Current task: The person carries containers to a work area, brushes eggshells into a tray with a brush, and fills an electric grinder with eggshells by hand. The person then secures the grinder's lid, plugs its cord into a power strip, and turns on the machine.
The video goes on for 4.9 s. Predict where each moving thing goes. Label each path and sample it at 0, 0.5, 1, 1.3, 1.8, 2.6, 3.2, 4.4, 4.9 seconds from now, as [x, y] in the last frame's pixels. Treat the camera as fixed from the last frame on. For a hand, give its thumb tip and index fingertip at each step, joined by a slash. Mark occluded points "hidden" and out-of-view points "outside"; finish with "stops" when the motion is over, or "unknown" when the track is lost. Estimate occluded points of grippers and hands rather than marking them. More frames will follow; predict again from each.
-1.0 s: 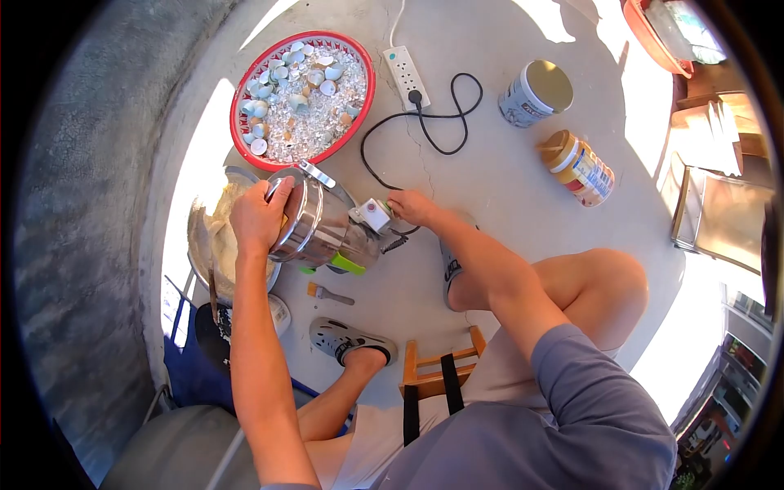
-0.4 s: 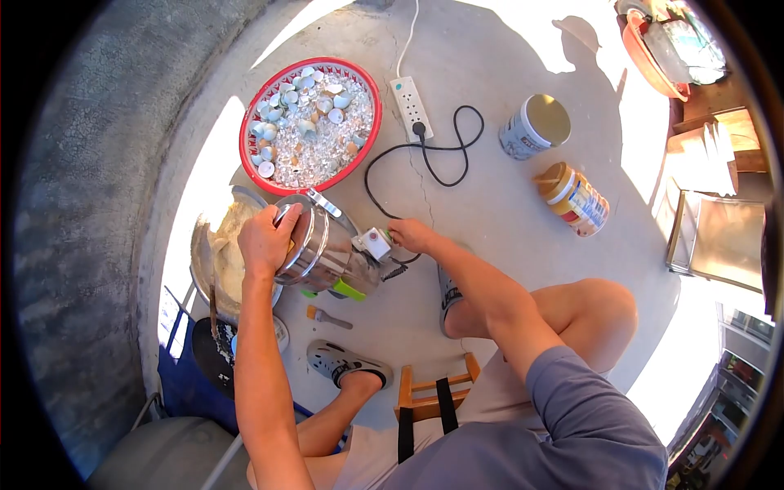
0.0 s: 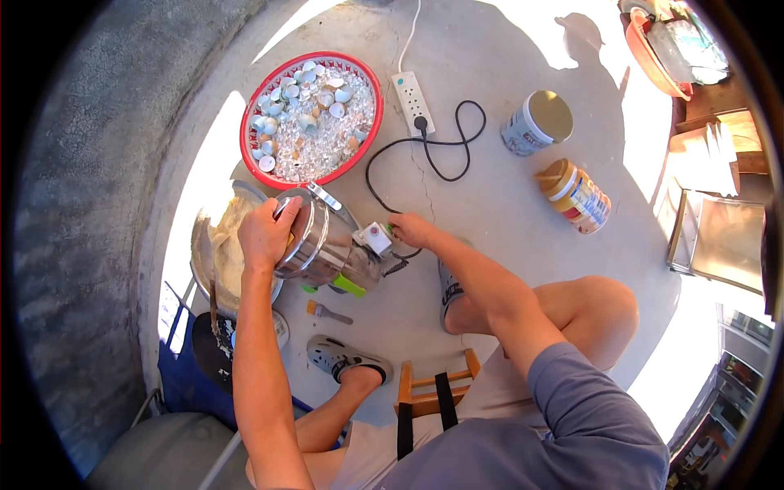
stainless steel electric grinder: [326, 250] [328, 251] [321, 253] [318, 253] [314, 243] [311, 235] [310, 234] [306, 245] [306, 244]
left hand: [299, 201]/[280, 222] [300, 205]/[283, 226] [318, 236]/[295, 257] [320, 238]/[296, 260] [324, 239]/[296, 262] [326, 239]/[297, 260] [325, 236]/[297, 256] [310, 224]/[288, 248] [311, 223]/[289, 246]
right hand: [392, 232]/[391, 230] [392, 232]/[392, 230] [393, 230]/[391, 228] [398, 223]/[392, 221] [423, 104]/[408, 94] [411, 95]/[402, 82] [413, 96]/[404, 84] [394, 230]/[394, 229] [390, 229]/[396, 229]

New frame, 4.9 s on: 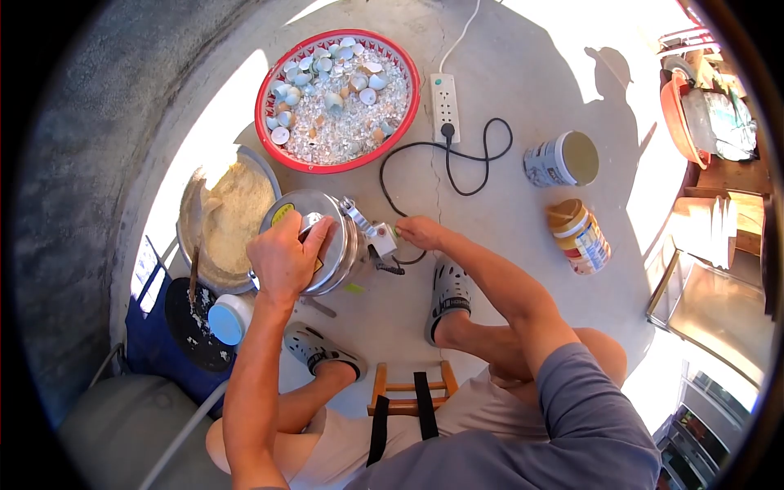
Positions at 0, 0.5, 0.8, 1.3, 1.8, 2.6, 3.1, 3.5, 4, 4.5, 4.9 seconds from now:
stainless steel electric grinder: [320, 243] [320, 243] [320, 244] [318, 242] [320, 255] [327, 285] [328, 246] [346, 229] [323, 250] [322, 228] [320, 226]
left hand: [329, 221]/[299, 241] [330, 222]/[299, 242] [331, 223]/[299, 243] [332, 224]/[300, 243] [341, 247]/[307, 265] [340, 262]/[314, 259] [318, 182]/[300, 178] [351, 158]/[328, 159] [329, 195]/[308, 190] [333, 160]/[318, 163] [318, 144]/[308, 146]
right hand: [396, 232]/[401, 233] [396, 233]/[402, 238] [401, 235]/[400, 231] [405, 231]/[400, 225] [451, 182]/[450, 177] [510, 276]/[507, 254] [508, 272]/[501, 247] [537, 266]/[526, 241] [540, 262]/[530, 237] [522, 248]/[516, 233] [494, 243]/[488, 233]

